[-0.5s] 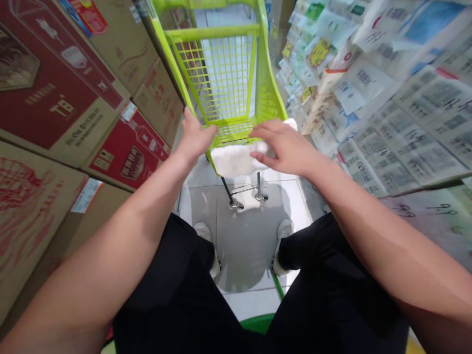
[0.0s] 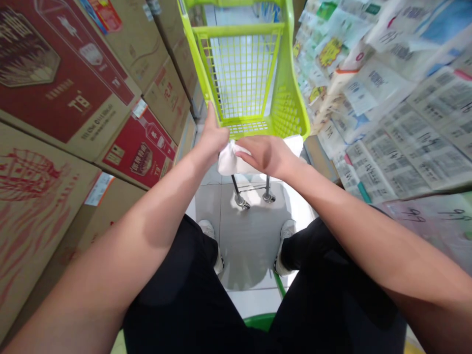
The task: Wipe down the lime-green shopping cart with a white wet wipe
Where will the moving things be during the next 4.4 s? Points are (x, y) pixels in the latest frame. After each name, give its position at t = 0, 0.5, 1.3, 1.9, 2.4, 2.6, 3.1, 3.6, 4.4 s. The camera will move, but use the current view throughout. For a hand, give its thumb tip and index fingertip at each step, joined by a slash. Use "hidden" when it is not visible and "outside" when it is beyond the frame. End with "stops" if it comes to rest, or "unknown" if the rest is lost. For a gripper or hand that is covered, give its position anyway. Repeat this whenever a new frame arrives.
lime-green shopping cart: (247, 88) (264, 91) (271, 94) (264, 95) (265, 93) (267, 95) (272, 97) (292, 105) (293, 98)
white wet wipe: (247, 160) (256, 160) (248, 166) (241, 164) (242, 163) (242, 168) (243, 166) (235, 167) (239, 161)
right hand: (237, 153)/(240, 152) (256, 154)/(266, 154) (243, 159)/(252, 162) (243, 161)/(253, 161) (243, 160)/(251, 161) (239, 161)/(248, 162) (246, 161)/(253, 164) (236, 162)/(242, 163) (250, 151)/(256, 160)

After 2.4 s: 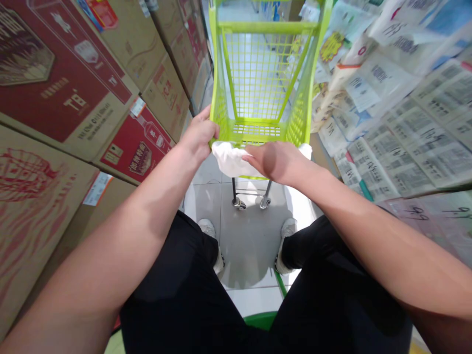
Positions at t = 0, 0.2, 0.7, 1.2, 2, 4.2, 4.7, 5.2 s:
lime-green shopping cart: (263, 88) (265, 91) (271, 93) (291, 100) (292, 94) (289, 93) (291, 85) (288, 89)
white wet wipe: (240, 161) (240, 166) (241, 164) (233, 166) (238, 159) (326, 106) (319, 108) (328, 100)
left hand: (226, 126)/(227, 107) (234, 128)/(234, 109) (231, 120)/(236, 109) (237, 122)/(240, 111) (220, 123)/(211, 114) unknown
right hand: (241, 158)/(250, 159) (237, 159)/(247, 161) (244, 159)/(252, 162) (234, 161)/(240, 161) (248, 149)/(255, 158) (267, 111)/(276, 123) (255, 125)/(265, 126) (273, 107)/(277, 118)

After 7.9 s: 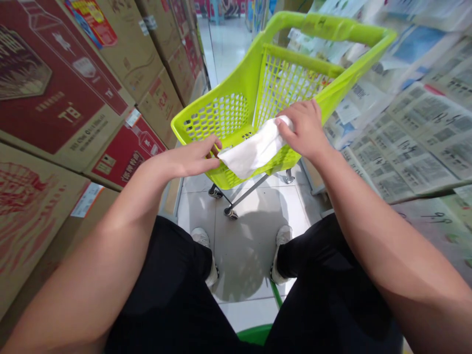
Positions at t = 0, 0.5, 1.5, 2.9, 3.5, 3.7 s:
lime-green shopping cart: (265, 103) (263, 103) (264, 104) (258, 113) stops
white wet wipe: (255, 149) (269, 146) (286, 132) (324, 97) (324, 106) (294, 126)
left hand: (220, 162)/(225, 154) (241, 158)/(234, 149) (239, 172)/(233, 157) (230, 178)/(217, 183) (229, 181)/(215, 189) (229, 182)/(217, 192)
right hand: (276, 120)/(274, 119) (281, 105)/(287, 107) (231, 157)/(234, 146) (294, 106)/(291, 120) (270, 124)/(274, 135) (255, 142)/(263, 146)

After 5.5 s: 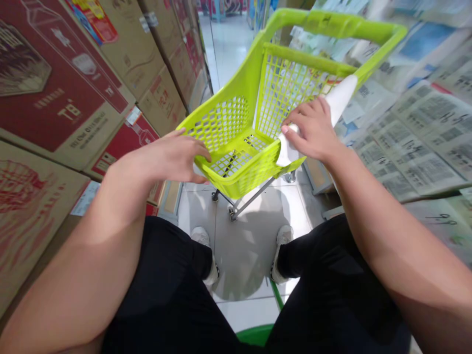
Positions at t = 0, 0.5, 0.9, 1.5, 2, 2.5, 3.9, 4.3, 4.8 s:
lime-green shopping cart: (265, 110) (269, 111) (267, 103) (250, 99) (240, 98) (245, 98) (250, 97) stops
white wet wipe: (324, 110) (291, 143) (294, 136) (289, 128) (282, 129) (285, 140) (283, 136) (301, 137) (316, 132)
right hand: (283, 129)/(282, 130) (253, 164)/(258, 168) (269, 144)/(274, 158) (279, 149)/(278, 152) (255, 151)/(253, 152) (242, 153)/(245, 155) (271, 151)/(268, 149) (251, 156)/(255, 154) (277, 162)/(278, 160)

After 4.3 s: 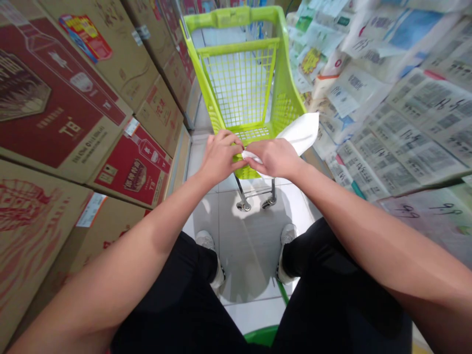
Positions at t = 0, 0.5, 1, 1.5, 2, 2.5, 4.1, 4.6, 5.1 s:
lime-green shopping cart: (243, 98) (241, 99) (243, 101) (246, 101) (231, 98) (214, 115) (205, 132) (205, 132) (207, 115)
white wet wipe: (294, 136) (307, 130) (310, 124) (314, 126) (330, 115) (326, 129) (246, 112) (246, 162) (236, 162)
left hand: (244, 160)/(241, 159) (260, 160)/(265, 135) (242, 138)/(239, 120) (250, 136)/(242, 124) (271, 146)/(265, 134) (270, 151)/(258, 148) (194, 103)/(197, 94) unknown
right hand: (245, 158)/(249, 156) (271, 162)/(272, 160) (283, 163)/(284, 150) (298, 161)/(301, 161) (312, 137)/(311, 139) (335, 119)/(332, 114) (288, 81)/(278, 90) (315, 88)/(287, 138) (196, 144)/(204, 142)

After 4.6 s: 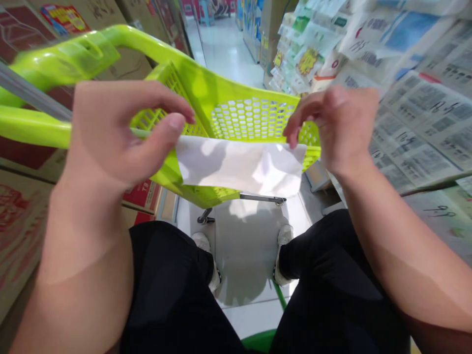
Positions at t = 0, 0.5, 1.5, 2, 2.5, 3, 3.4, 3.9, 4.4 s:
lime-green shopping cart: (203, 118) (198, 115) (218, 113) (210, 121) (211, 113) (208, 116) (214, 119) (208, 116) (208, 121)
white wet wipe: (240, 165) (231, 164) (253, 159) (253, 163) (246, 159) (246, 158) (270, 164) (241, 160) (274, 166)
right hand: (314, 88)/(284, 140) (189, 145)/(198, 142) (216, 140)/(226, 141) (244, 155)/(255, 151) (235, 147)/(247, 147) (252, 158)/(259, 155) (273, 167)/(279, 160) (236, 159)/(240, 155) (279, 169)/(282, 161)

